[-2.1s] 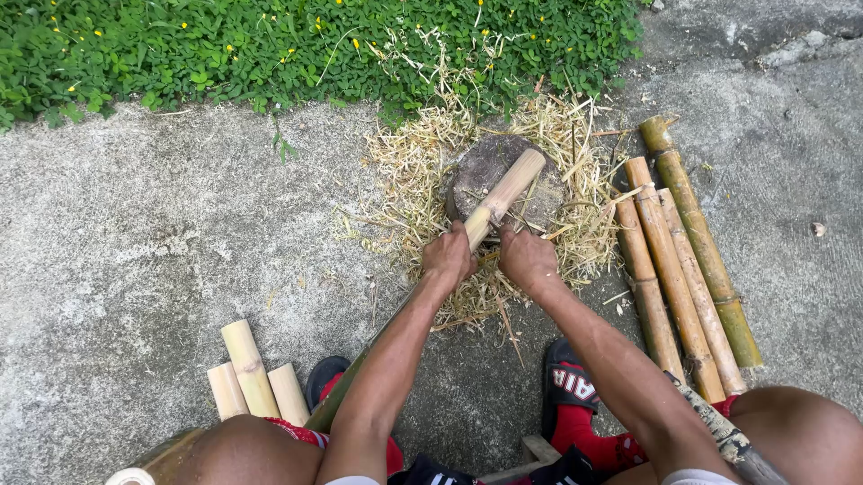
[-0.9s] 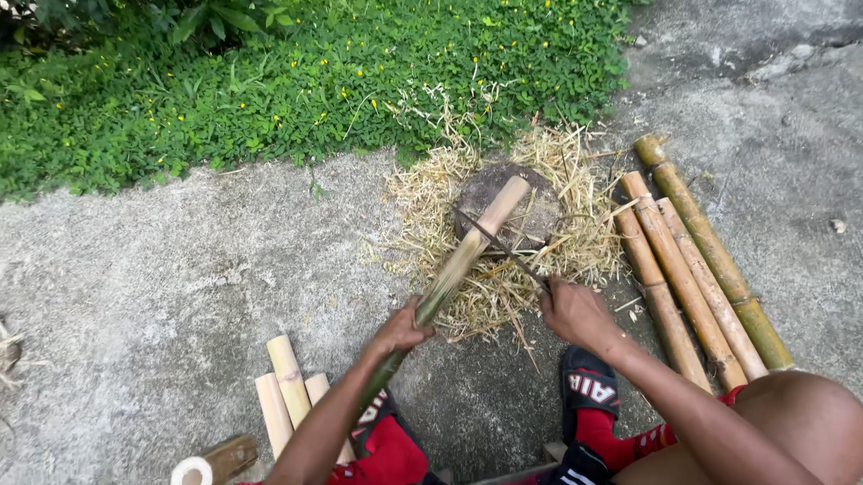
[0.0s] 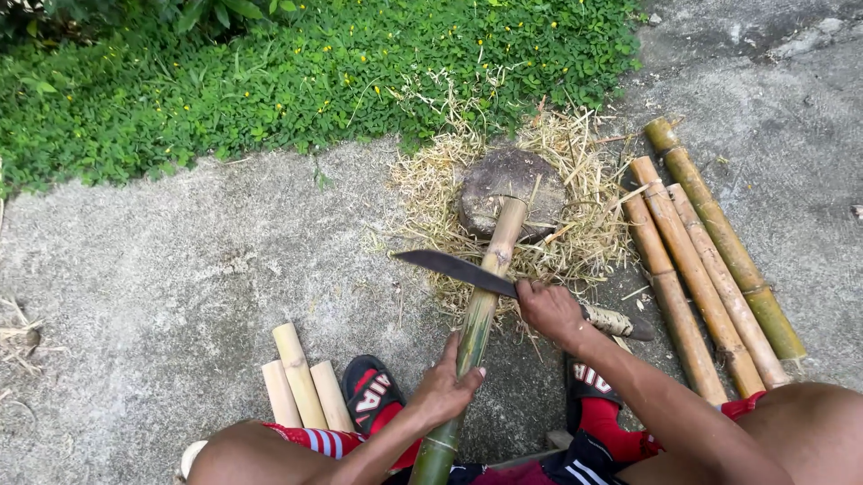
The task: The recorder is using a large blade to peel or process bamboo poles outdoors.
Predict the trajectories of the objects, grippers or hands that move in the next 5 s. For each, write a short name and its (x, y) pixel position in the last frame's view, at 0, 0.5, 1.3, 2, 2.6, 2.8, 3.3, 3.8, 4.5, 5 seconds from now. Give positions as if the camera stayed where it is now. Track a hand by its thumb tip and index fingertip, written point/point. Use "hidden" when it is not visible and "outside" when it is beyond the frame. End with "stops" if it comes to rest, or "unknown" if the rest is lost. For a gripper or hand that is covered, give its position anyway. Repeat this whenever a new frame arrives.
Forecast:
partly peeled green bamboo pole: (473, 337) (470, 340) (471, 337) (470, 337) (464, 332) (460, 329) (459, 327) (459, 325) stops
machete with wrapped handle: (508, 288) (508, 298) (535, 281) (521, 288) (587, 311) (581, 330) (555, 300) (543, 286) stops
left hand: (480, 373)/(453, 326) (476, 372)/(452, 325) (479, 373)/(455, 325) (479, 370)/(458, 323) (472, 370)/(447, 324) (468, 364)/(443, 320) (467, 365)/(440, 320) (464, 365)/(438, 322) stops
right hand: (531, 291)/(530, 298) (531, 301)/(531, 303) (550, 293)/(551, 295) (538, 290)/(537, 289) (612, 328)/(605, 312) (612, 348)/(607, 342) (566, 309)/(567, 305) (530, 282)/(518, 266) (535, 279)/(525, 268) (536, 293)/(513, 271)

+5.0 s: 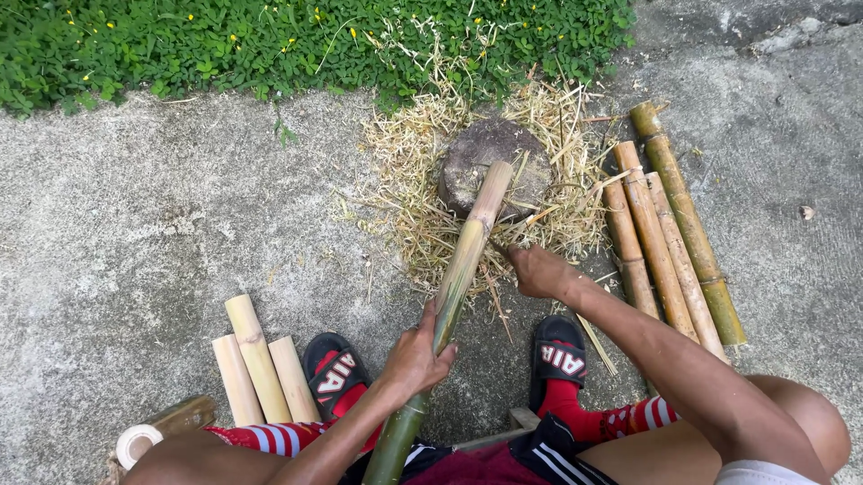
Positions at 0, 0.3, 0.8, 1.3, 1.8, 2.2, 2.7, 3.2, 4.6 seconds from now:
right hand: (533, 274)/(509, 249) (535, 268)/(527, 252) (526, 267)/(521, 258) (529, 275)/(515, 259) (525, 270)/(516, 256) (527, 269)/(520, 260) (528, 267)/(519, 255) stops

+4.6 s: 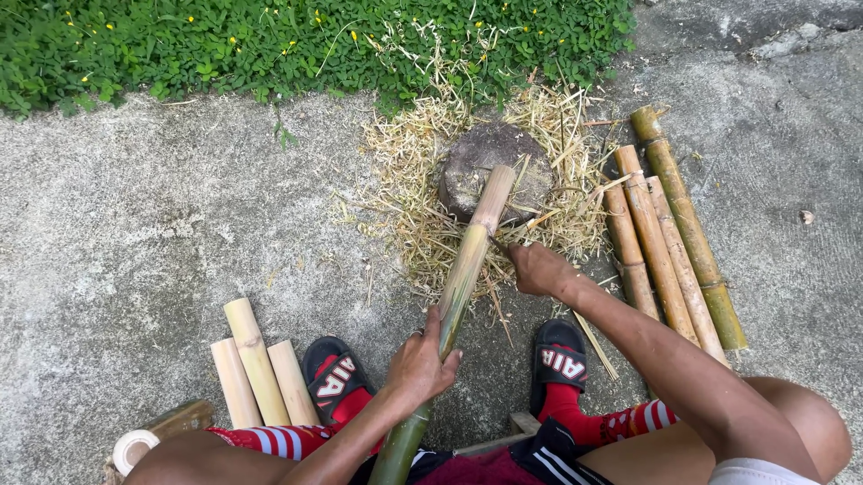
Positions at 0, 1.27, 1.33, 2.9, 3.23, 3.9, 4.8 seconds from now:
partly peeled green bamboo pole: (453, 304) (471, 283) (480, 261) (562, 195) (562, 197) (478, 230) (553, 298)
machete with wrapped handle: (537, 271) (675, 354) (659, 357) (611, 226) (623, 192) (549, 174) (498, 290)
left hand: (454, 355)/(426, 307) (537, 183)/(517, 164) (556, 134)/(529, 113) outside unknown
right hand: (525, 270)/(515, 254) (680, 313)/(659, 290) (658, 352)/(634, 324) (534, 219)/(569, 187) (522, 214)/(566, 178) (465, 254)/(514, 211) (515, 320)/(518, 298)

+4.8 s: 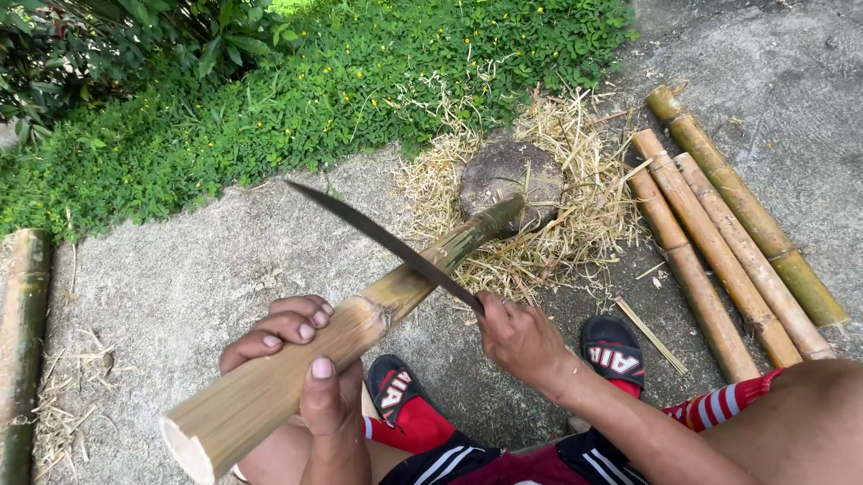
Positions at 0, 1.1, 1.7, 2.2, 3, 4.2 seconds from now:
machete with wrapped handle: (461, 294) (493, 258) (501, 253) (462, 282) (519, 255) (493, 276)
left hand: (318, 345)/(279, 344) (287, 346)/(244, 337) (297, 349)/(242, 335) (298, 346)/(253, 343) (284, 349)/(241, 343) (318, 360)/(279, 356)
right hand: (481, 317)/(481, 298) (510, 268)/(513, 277) (523, 274)/(521, 281) (486, 291)/(481, 287) (536, 275)/(530, 289) (508, 292)/(511, 297)

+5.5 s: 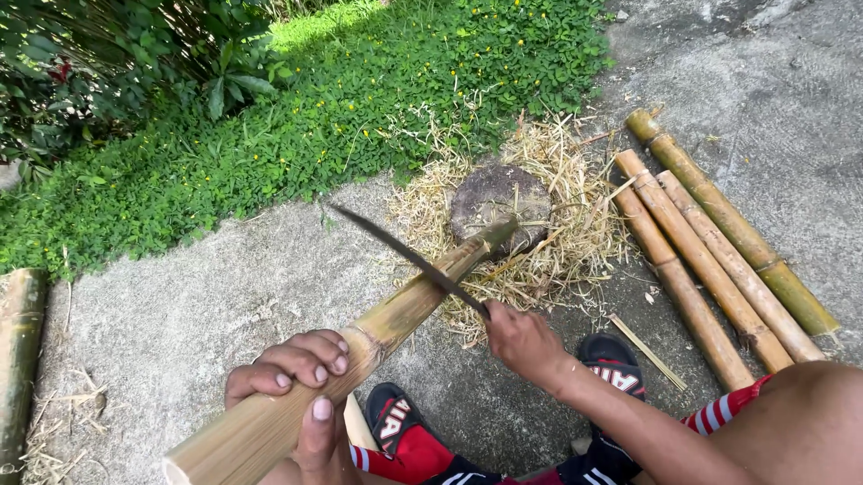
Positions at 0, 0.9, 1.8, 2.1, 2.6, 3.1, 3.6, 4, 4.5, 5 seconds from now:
partly peeled green bamboo pole: (399, 315) (390, 310) (395, 310) (397, 318) (395, 309) (390, 288) (385, 304) (387, 306) (389, 304) (390, 317)
machete with wrapped handle: (472, 302) (477, 290) (489, 284) (503, 281) (469, 304) (490, 258) (493, 277) (481, 290) (497, 273) (491, 286)
left hand: (327, 394)/(289, 389) (302, 391)/(265, 387) (321, 397)/(281, 387) (319, 400)/(279, 390) (318, 402)/(278, 392) (316, 394)/(280, 387) (315, 393)/(276, 386) (317, 399)/(277, 386) (316, 394)/(275, 379) (314, 411)/(267, 390)
right hand: (491, 314)/(492, 315) (494, 298)/(492, 296) (503, 295)/(510, 307) (518, 292)/(518, 303) (500, 301)/(496, 308) (503, 294)/(506, 298) (510, 287)/(512, 298) (500, 292)/(503, 298) (504, 289)/(505, 287) (503, 297)/(507, 296)

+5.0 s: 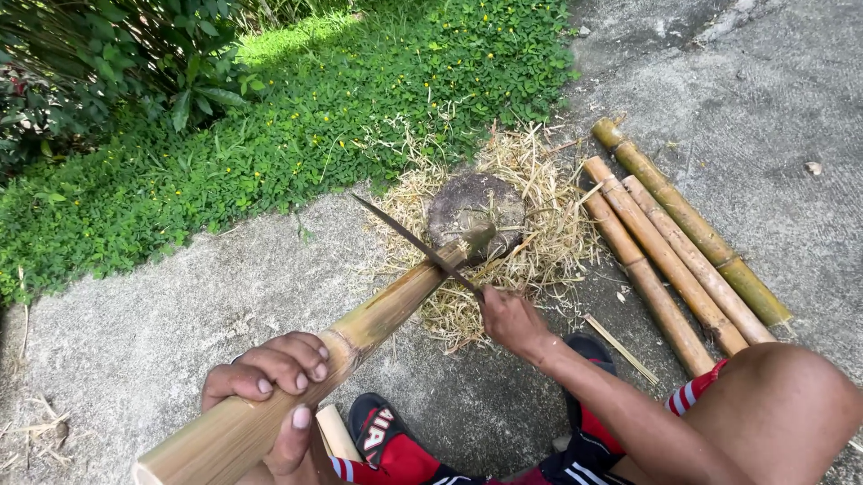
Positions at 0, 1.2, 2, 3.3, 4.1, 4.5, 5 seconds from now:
partly peeled green bamboo pole: (379, 315) (385, 308) (380, 314) (375, 311) (406, 295) (396, 310) (384, 320)
machete with wrapped handle: (473, 290) (473, 289) (479, 288) (486, 276) (440, 332) (492, 272) (487, 285)
left hand: (305, 408)/(259, 389) (295, 383)/(254, 385) (296, 391)/(254, 385) (280, 378)/(240, 371) (349, 382)/(306, 373) (331, 378)/(290, 368) (306, 388)/(268, 379)
right hand: (485, 300)/(488, 299) (487, 299)/(486, 305) (494, 300)/(494, 306) (500, 283)/(500, 294) (462, 343)/(463, 335) (507, 283)/(506, 293) (501, 293)/(504, 302)

